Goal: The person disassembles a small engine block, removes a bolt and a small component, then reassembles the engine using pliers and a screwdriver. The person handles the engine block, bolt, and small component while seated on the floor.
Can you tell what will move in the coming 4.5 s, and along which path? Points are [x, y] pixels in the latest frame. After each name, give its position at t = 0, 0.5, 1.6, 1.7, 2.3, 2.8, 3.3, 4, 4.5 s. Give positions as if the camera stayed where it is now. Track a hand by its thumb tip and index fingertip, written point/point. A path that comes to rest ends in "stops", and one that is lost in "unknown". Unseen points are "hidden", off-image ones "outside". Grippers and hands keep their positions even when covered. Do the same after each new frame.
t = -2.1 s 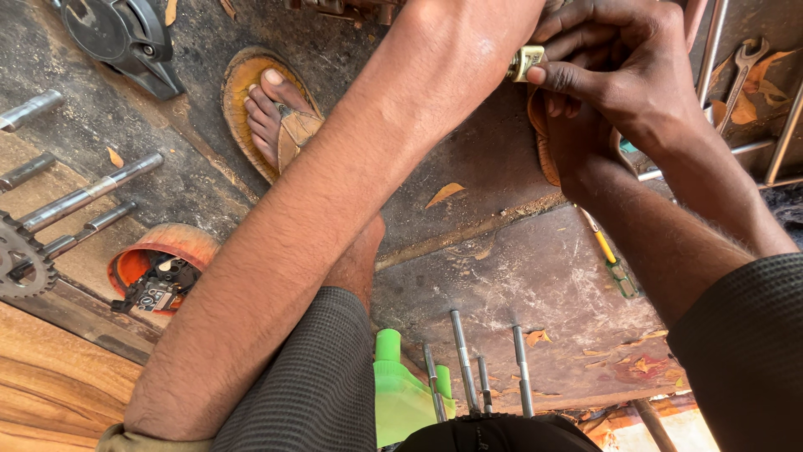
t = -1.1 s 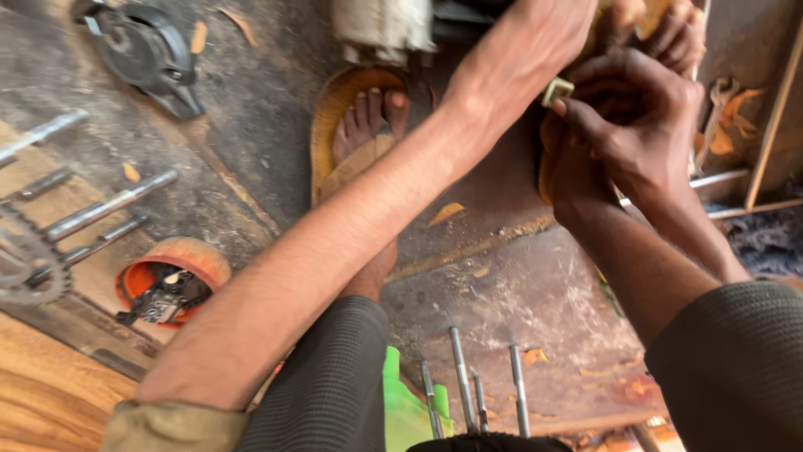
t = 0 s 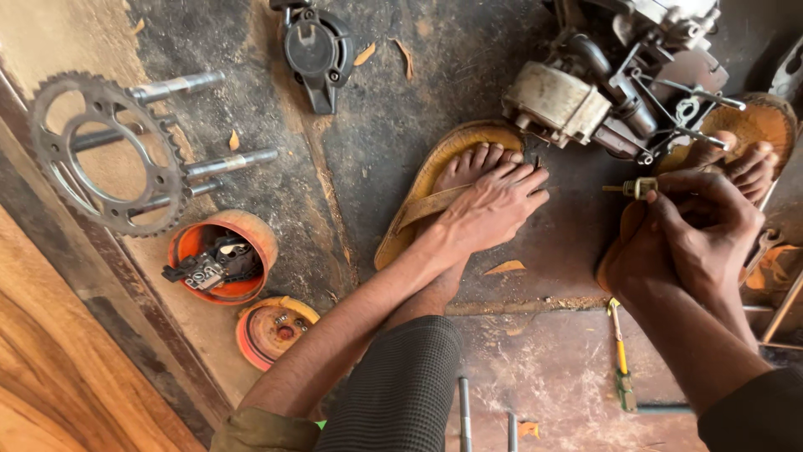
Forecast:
threaded oil cap with dipstick: [640, 188] [640, 189] [634, 187] [633, 187] [633, 190] [630, 186] [628, 188] [623, 186] hidden
left hand: [526, 207]/[534, 194] [524, 209]/[544, 202] [526, 217]/[535, 208] [536, 223]/[531, 211] [531, 221]/[524, 209] [526, 217]/[529, 203] [527, 217]/[531, 204] [528, 215]/[532, 201] [688, 155]/[743, 97]
right hand: [656, 192]/[667, 188] [655, 194]/[664, 185] [646, 195]/[653, 189] [646, 195]/[653, 188] [647, 194]/[652, 185] [648, 190]/[651, 181] [643, 191]/[648, 181] [638, 192]/[640, 182] [643, 192]/[647, 180]

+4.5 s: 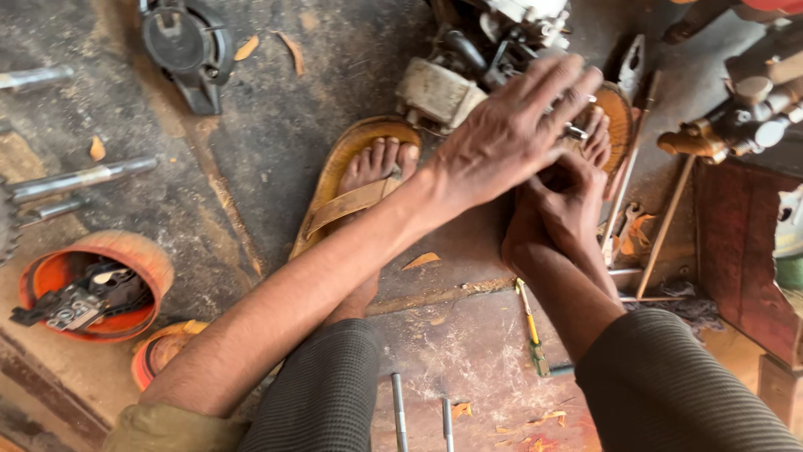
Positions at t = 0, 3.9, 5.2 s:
small metal engine block: [477, 56] hidden [331, 51]
threaded oil cap with dipstick: hidden [491, 165] [456, 117]
right hand: [528, 170]/[529, 158] [501, 168]/[506, 156] [468, 128]/[461, 103]

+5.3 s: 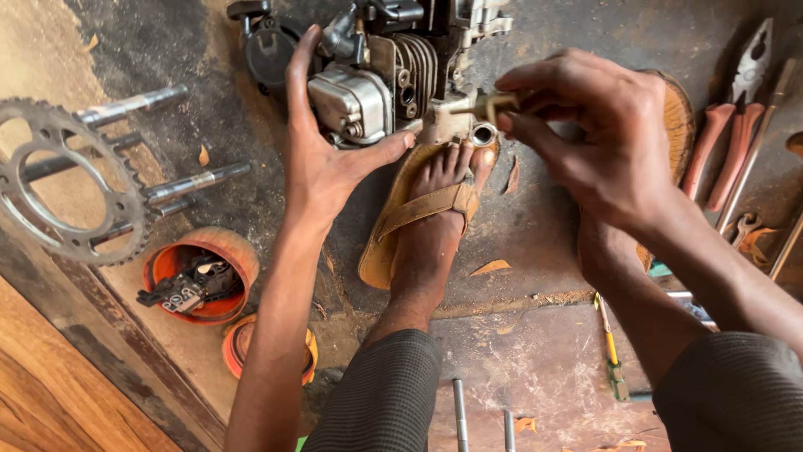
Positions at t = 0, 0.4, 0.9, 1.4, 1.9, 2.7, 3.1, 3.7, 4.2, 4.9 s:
small metal engine block: [391, 69] [376, 71] [375, 74] [384, 71] [403, 75] [462, 60] [463, 60] [457, 62] [454, 63] [450, 65]
threaded oil cap with dipstick: [492, 104] [419, 92] [456, 102] [507, 110] [490, 126] [511, 127] [518, 130] [513, 131] hidden hidden
left hand: [411, 145]/[316, 39] [408, 147]/[306, 44] [413, 141]/[305, 39] [414, 136]/[312, 41] [439, 142]/[325, 26] [496, 130]/[405, 2] [498, 128]/[407, 4] [497, 128]/[396, 11] [494, 128]/[392, 13] [493, 126]/[389, 15]
right hand: [507, 114]/[501, 89] [437, 103]/[426, 82] [472, 103]/[466, 97] [520, 110]/[516, 95] [508, 144]/[495, 127] [516, 133]/[525, 133] [513, 141]/[526, 120] [528, 135]/[532, 128] [517, 136]/[522, 134] [532, 132]/[534, 108]

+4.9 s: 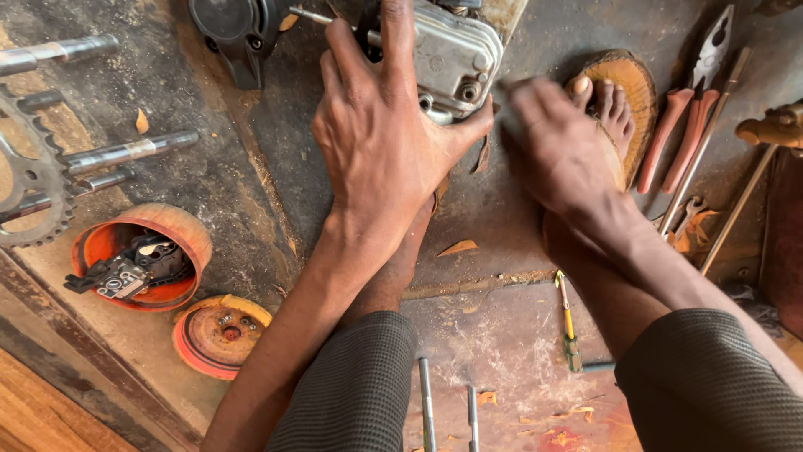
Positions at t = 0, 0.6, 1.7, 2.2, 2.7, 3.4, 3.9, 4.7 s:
small metal engine block: [449, 40] [451, 38] [449, 44] [453, 38] [453, 39] [451, 37] [456, 40] [455, 9]
red-handled pliers: [695, 94] [695, 94] [695, 94] [695, 94] [691, 96] [692, 135] [563, 189] [574, 144]
right hand: [516, 120]/[518, 96] [510, 122]/[501, 104] [498, 124]/[500, 102] [500, 122]/[504, 117] [650, 150]/[685, 116] [677, 150]/[674, 137] [597, 214]/[586, 190] [587, 194]/[582, 116]

